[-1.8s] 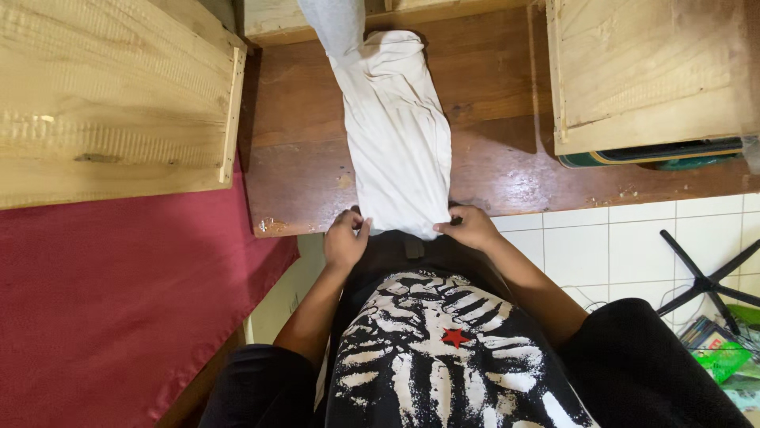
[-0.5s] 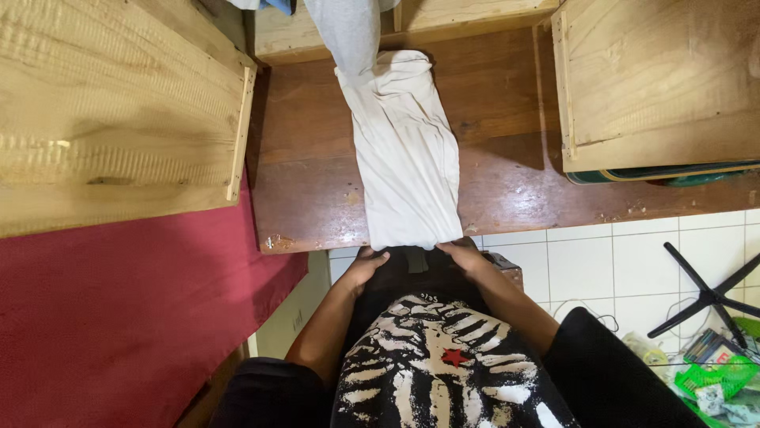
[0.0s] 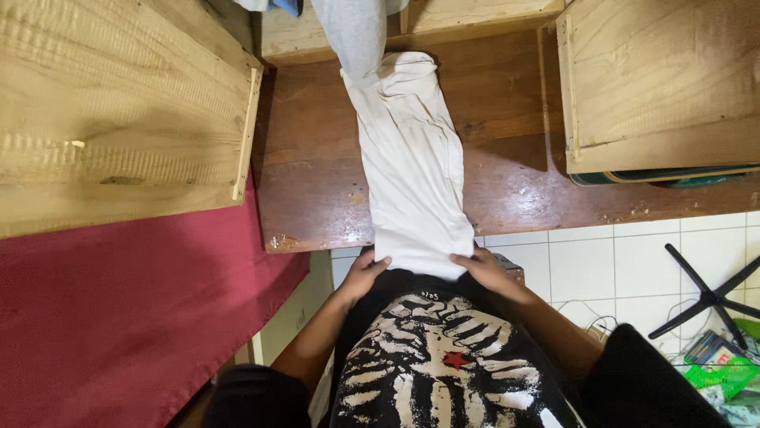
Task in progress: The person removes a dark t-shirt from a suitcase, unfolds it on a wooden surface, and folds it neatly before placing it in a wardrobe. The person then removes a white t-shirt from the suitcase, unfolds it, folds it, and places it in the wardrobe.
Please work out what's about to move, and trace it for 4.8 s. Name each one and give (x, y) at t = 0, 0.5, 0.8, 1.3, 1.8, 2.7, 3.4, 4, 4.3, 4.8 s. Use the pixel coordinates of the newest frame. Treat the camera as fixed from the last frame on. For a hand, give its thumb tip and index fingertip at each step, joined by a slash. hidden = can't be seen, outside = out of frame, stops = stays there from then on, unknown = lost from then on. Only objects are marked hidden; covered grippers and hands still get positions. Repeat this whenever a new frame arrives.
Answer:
white t-shirt: (413, 169) (417, 177) (414, 185) (409, 175) (405, 134) (402, 133) (402, 141) (404, 147) (404, 156) (413, 188)
left hand: (389, 258)/(393, 254) (388, 265)/(390, 267) (381, 267)/(367, 254) (362, 245)/(374, 242) (363, 147)/(364, 142) (367, 188)/(358, 189) (370, 200)/(366, 199) (373, 226)/(370, 211) (372, 232)/(370, 223) (363, 195)/(362, 192)
right hand: (452, 257)/(453, 257) (469, 250)/(457, 253) (462, 266)/(466, 269) (469, 240)/(468, 255) (468, 126)/(454, 137) (447, 156)/(451, 152) (443, 195)/(448, 191) (457, 215)/(450, 205) (458, 219)/(456, 213) (459, 179)/(459, 180)

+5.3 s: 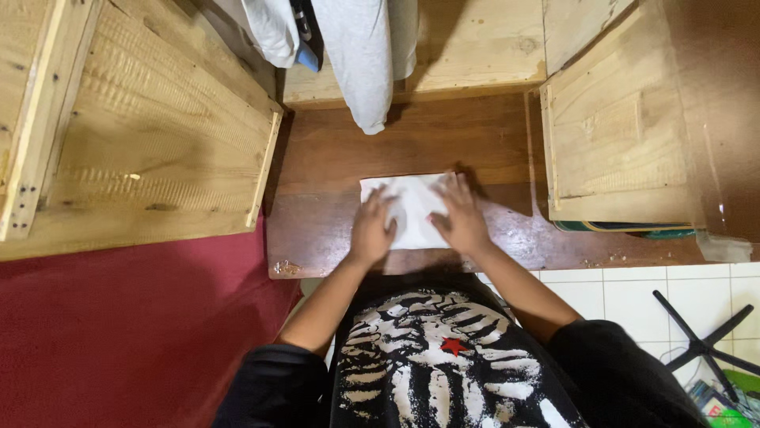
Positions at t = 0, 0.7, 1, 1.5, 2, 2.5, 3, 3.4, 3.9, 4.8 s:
white t-shirt: (412, 212) (412, 211) (409, 214) (413, 219) (409, 217) (410, 220) (425, 186) outside hidden hidden
left hand: (393, 219)/(393, 194) (381, 224)/(357, 198) (393, 218)/(365, 208) (387, 224)/(383, 220) (381, 221)/(377, 214) (377, 218)/(372, 209) (386, 178)/(383, 164) outside unknown
right hand: (431, 216)/(441, 181) (432, 224)/(464, 203) (423, 226)/(441, 219) (432, 223)/(440, 215) (440, 207)/(440, 210) (442, 219)/(441, 212) (459, 174)/(463, 167) outside unknown

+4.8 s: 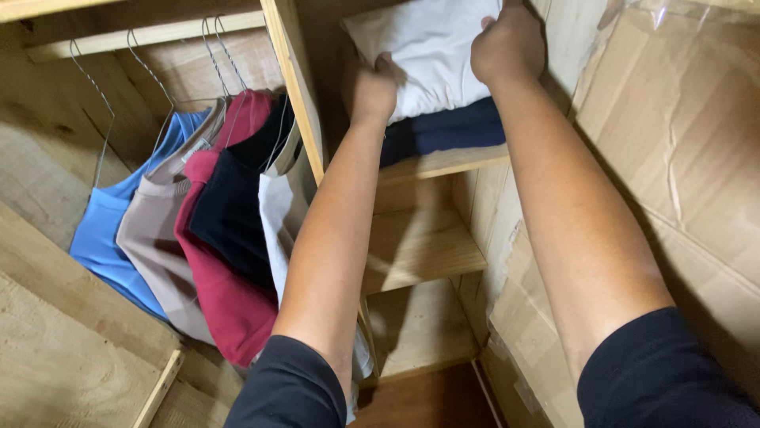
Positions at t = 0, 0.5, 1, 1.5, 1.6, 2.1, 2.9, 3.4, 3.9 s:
white t-shirt: (430, 57) (447, 83) (412, 91) (450, 141) (450, 141) hidden hidden hidden hidden
left hand: (384, 52)/(362, 45) (425, 73)/(412, 74) (401, 104)/(378, 82) (419, 222)/(396, 187) (420, 280)/(400, 242) outside outside outside outside
right hand: (491, 22)/(504, 5) (435, 87)/(441, 80) (421, 93)/(459, 66) (423, 208)/(419, 189) (422, 262)/(421, 243) outside outside outside outside

